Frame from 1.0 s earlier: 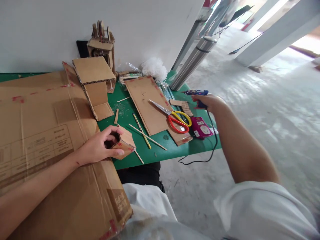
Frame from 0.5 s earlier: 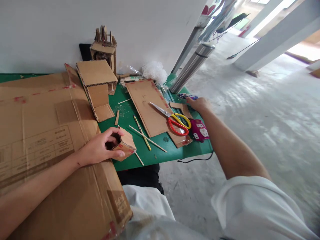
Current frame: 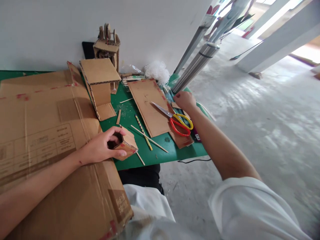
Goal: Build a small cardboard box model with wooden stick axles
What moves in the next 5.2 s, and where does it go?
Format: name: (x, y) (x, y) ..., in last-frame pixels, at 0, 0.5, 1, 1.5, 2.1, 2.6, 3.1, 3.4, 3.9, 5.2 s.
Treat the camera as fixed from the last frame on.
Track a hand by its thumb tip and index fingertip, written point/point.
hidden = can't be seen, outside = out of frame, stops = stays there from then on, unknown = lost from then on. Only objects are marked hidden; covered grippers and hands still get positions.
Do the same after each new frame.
small cardboard box: (126, 143) (124, 143) (124, 144) (124, 145) (119, 135) (118, 127) (121, 127) (122, 125) (130, 118) (131, 122)
left hand: (126, 154)/(124, 136) (126, 155)/(124, 137) (126, 155)/(125, 137) (126, 155)/(125, 137) (120, 135)/(113, 123) (119, 128)/(108, 118) (116, 129)/(111, 117) (108, 126)/(108, 116) (104, 121)/(110, 127) (118, 134)/(120, 125)
right hand: (175, 98)/(175, 98) (173, 100)/(173, 100) (178, 100)/(177, 102) (204, 149)/(205, 151) (134, 148)/(126, 118) (124, 138)/(119, 115) (127, 134)/(121, 114) (129, 130)/(124, 111) (139, 122)/(131, 105) (146, 122)/(128, 109)

